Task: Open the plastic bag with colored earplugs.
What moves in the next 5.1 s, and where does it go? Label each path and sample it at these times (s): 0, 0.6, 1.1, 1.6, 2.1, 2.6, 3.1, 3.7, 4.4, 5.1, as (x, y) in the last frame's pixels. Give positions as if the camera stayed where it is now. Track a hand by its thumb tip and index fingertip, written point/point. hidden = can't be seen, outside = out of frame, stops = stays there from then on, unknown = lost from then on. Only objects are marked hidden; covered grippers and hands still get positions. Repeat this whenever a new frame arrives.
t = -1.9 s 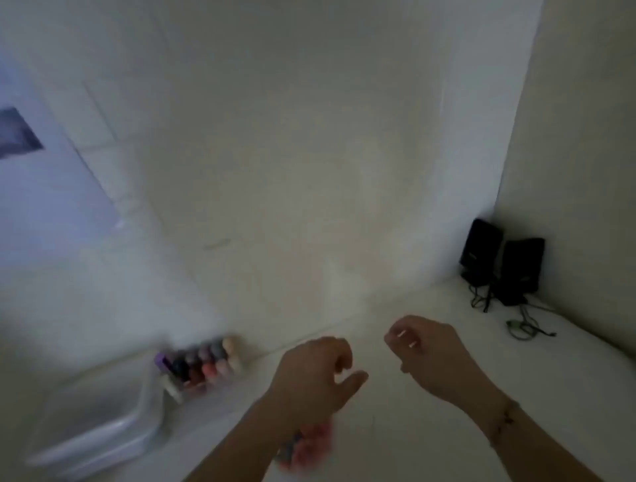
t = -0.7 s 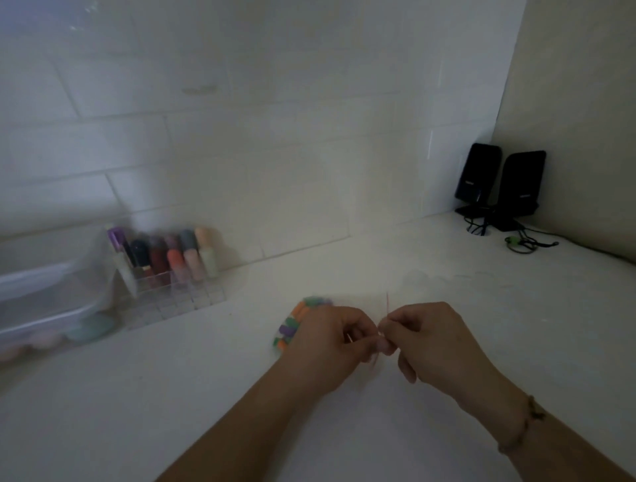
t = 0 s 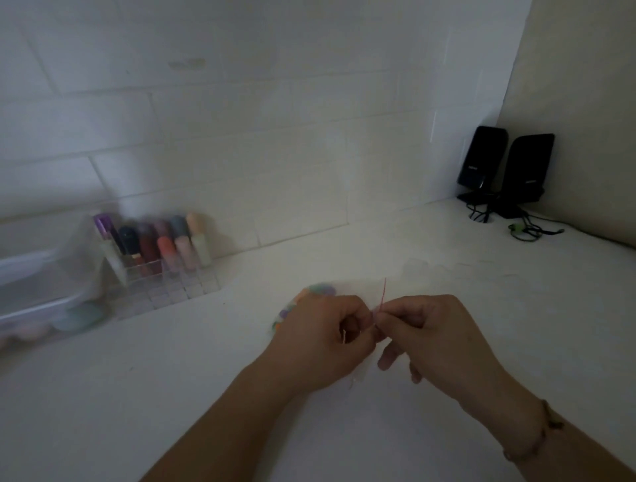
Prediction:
clear zip bag of colored earplugs: (328, 320) (339, 330) (356, 316) (357, 317) (351, 328) (360, 335) (363, 342) (364, 329) (325, 323) (319, 328)
blue earplug: hidden hidden hidden hidden hidden hidden hidden hidden (341, 324) (366, 351)
left hand: (378, 325)/(368, 333) (364, 318)/(357, 331) (344, 286)/(341, 304) (335, 282)/(334, 307) (328, 265)/(326, 292) (336, 288)/(335, 299) (318, 285)/(323, 288) (334, 279)/(342, 280) (289, 254)/(297, 260) (284, 255)/(285, 258)
right hand: (380, 311)/(366, 325) (384, 313)/(385, 337) (385, 326)/(401, 352) (354, 317)/(368, 313) (376, 314)/(373, 336) (405, 301)/(410, 314) (405, 303)/(393, 303) (414, 293)/(400, 283) (391, 303)/(385, 309) (387, 312)/(380, 317)

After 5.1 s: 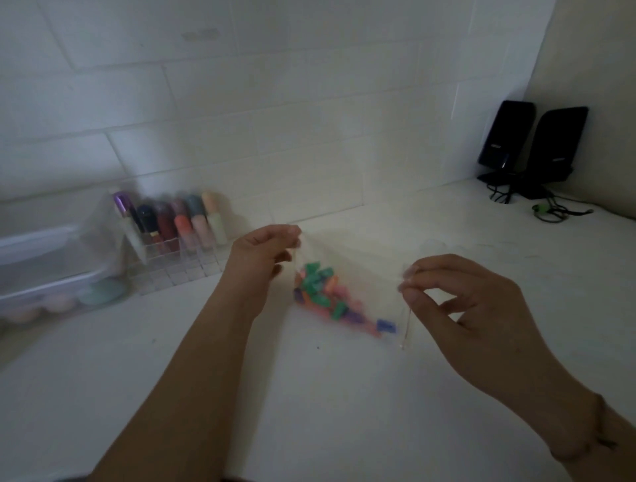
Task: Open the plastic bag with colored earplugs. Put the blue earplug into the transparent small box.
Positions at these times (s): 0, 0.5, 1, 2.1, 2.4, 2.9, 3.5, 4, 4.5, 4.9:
clear zip bag of colored earplugs: (343, 296) (356, 290) (376, 284) (385, 303) stops
small transparent box: hidden hidden hidden hidden hidden hidden (503, 315) (443, 260) (433, 269) (434, 274)
blue earplug: (386, 326) (376, 326) (370, 319) (354, 338) stops
left hand: (300, 233)/(301, 235) (307, 224)/(302, 223) (317, 244)/(330, 245) (356, 267)/(353, 242) (362, 279)/(361, 252) (364, 275)/(361, 254) (374, 241)/(374, 232) (446, 272)/(452, 260) (437, 268)/(441, 255) (436, 259)/(446, 258)
right hand: (407, 288)/(400, 293) (417, 328)/(401, 308) (486, 273)/(466, 252) (394, 283)/(402, 246) (430, 280)/(431, 252) (469, 332)/(457, 305) (500, 328)/(473, 293) (441, 276)/(440, 244) (448, 278)/(448, 253) (454, 276)/(453, 265)

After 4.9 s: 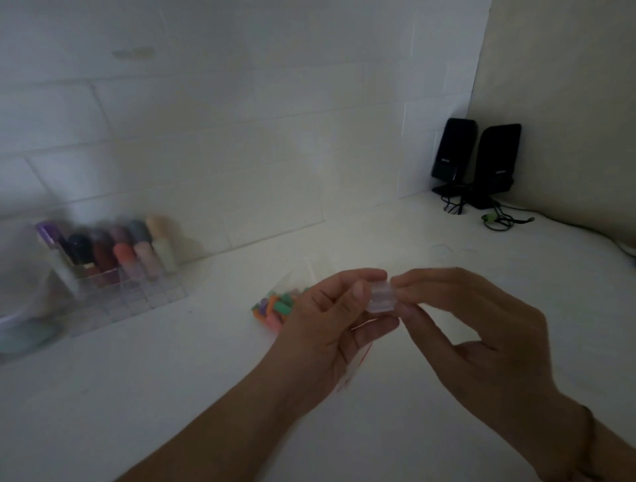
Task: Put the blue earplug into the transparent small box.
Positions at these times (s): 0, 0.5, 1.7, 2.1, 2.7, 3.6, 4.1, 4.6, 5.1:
clear zip bag of colored earplugs: (283, 306) (283, 306) (315, 331) (311, 332) (311, 331) (305, 332) (305, 332) (316, 326) (321, 326)
small transparent box: (381, 296) (374, 302) (248, 259) (220, 253) (234, 258) (337, 296) (231, 270) (259, 274) (270, 278)
blue earplug: (307, 369) (307, 369) (307, 369) (334, 376) (335, 377) (328, 304) (222, 275) (259, 283) (273, 287)
purple earplug: hidden hidden (299, 352) (299, 352) (299, 352) (299, 352) (299, 352) (327, 352) (332, 353)
left hand: (377, 283)/(393, 278) (387, 303)/(384, 291) (250, 236)/(267, 234) (218, 231)/(236, 228) (231, 234)/(251, 238) (335, 260)/(363, 273) (228, 242)/(240, 249) (288, 298)/(276, 258) (298, 305)/(294, 261)
right hand: (401, 297)/(400, 285) (400, 302)/(398, 306) (345, 358)/(330, 332) (338, 368)/(329, 340) (342, 382)/(332, 362) (329, 314)/(337, 309) (372, 358)/(366, 349) (358, 367)/(362, 365) (366, 354)/(319, 317)

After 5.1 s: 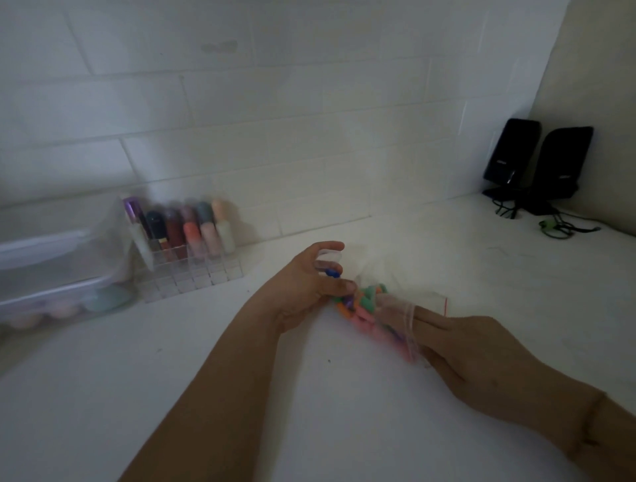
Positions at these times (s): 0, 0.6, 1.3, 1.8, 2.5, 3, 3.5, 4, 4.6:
clear zip bag of colored earplugs: (386, 313) (388, 320) (384, 322) (384, 324) (378, 319) (381, 325) stops
small transparent box: (328, 265) (331, 264) (340, 260) (350, 263) (333, 256) (322, 236) (439, 292) (445, 303) (451, 306)
blue earplug: (332, 273) (331, 271) (340, 266) (352, 270) (334, 263) (324, 243) (421, 301) (429, 311) (434, 315)
blue earplug: hidden (380, 287) (371, 289) (381, 292) (407, 319) (435, 335) (467, 288) (447, 303) (452, 306)
purple earplug: (389, 341) (395, 343) (398, 345) (404, 335) (403, 338) (381, 343) stops
left hand: (355, 292)/(349, 251) (361, 296)/(349, 243) (371, 274)/(349, 238) (375, 287)/(364, 242) (358, 281)/(347, 236) (331, 221)/(328, 213) (409, 260)/(445, 268) (435, 273)/(457, 277) (423, 269)/(454, 274)
right hand: (422, 345)/(378, 306) (422, 347)/(383, 322) (421, 336)/(398, 322) (419, 324)/(406, 319) (409, 329)/(401, 320) (424, 348)/(431, 343) (466, 300)/(447, 280) (446, 321)/(432, 308) (450, 309)/(436, 300)

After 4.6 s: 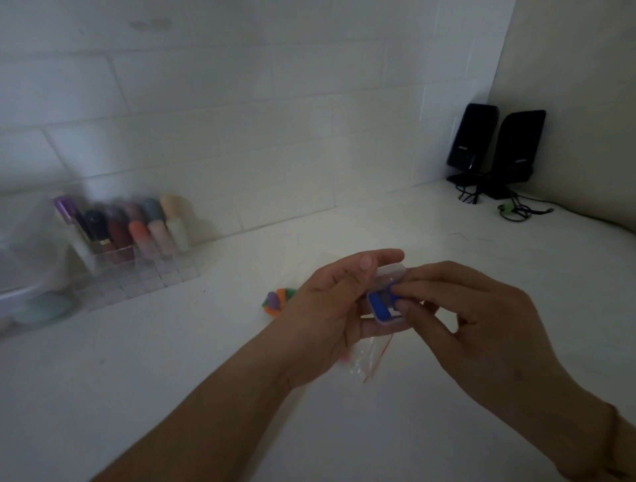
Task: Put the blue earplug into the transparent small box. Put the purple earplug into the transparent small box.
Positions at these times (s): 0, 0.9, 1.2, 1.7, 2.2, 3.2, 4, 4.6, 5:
small transparent box: (388, 298) (388, 298) (440, 247) (383, 278) stops
blue earplug: (379, 307) (379, 301) (431, 250) (396, 266) (374, 276) stops
blue earplug: (395, 297) (392, 295) (444, 247) (408, 264) (384, 276) stops
small transparent box: hidden hidden hidden hidden hidden (453, 250) (387, 273) (398, 272) (387, 269)
left hand: (370, 259)/(405, 262) (405, 315)/(402, 230) (416, 309)/(397, 230) (355, 291)/(369, 274) (390, 302)/(388, 284) (356, 255)/(365, 261) (380, 260)/(401, 253) (380, 253)/(412, 257) (374, 249)/(411, 247)
right hand: (398, 299)/(387, 290) (401, 300)/(386, 291) (442, 248)/(433, 237) (383, 261)/(395, 256) (431, 278)/(431, 254) (454, 251)/(441, 238) (405, 277)/(405, 264) (411, 282)/(405, 250) (415, 278)/(411, 273)

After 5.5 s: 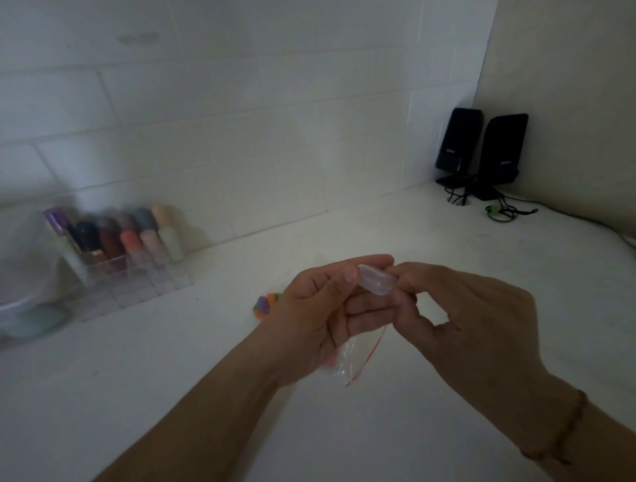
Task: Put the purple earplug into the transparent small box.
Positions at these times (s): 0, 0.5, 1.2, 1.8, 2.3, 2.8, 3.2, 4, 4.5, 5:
clear zip bag of colored earplugs: (328, 333) (328, 333) (328, 333) (328, 333) (328, 333) (300, 333) (300, 333) (300, 344) stops
small transparent box: (376, 279) (367, 280) (375, 279) (328, 259) (259, 254) (256, 256) (231, 251) (330, 288) (337, 290) (243, 264)
purple earplug: (316, 351) (316, 351) (316, 351) (316, 351) (316, 351) (314, 359) (310, 359) (351, 294) (330, 299) (241, 272)
left hand: (359, 263)/(394, 265) (386, 294)/(375, 251) (372, 278)/(378, 249) (336, 265)/(348, 237) (257, 231)/(266, 229) (250, 232)/(265, 235) (224, 226)/(239, 231) (334, 251)/(350, 265) (335, 252)/(356, 263) (255, 261)/(252, 241)
right hand: (403, 282)/(399, 288) (380, 286)/(391, 267) (397, 282)/(397, 279) (395, 286)/(379, 258) (357, 344)/(339, 325) (330, 361)/(333, 355) (312, 365)/(323, 358) (352, 311)/(358, 300) (347, 309)/(338, 293) (363, 336)/(354, 329)

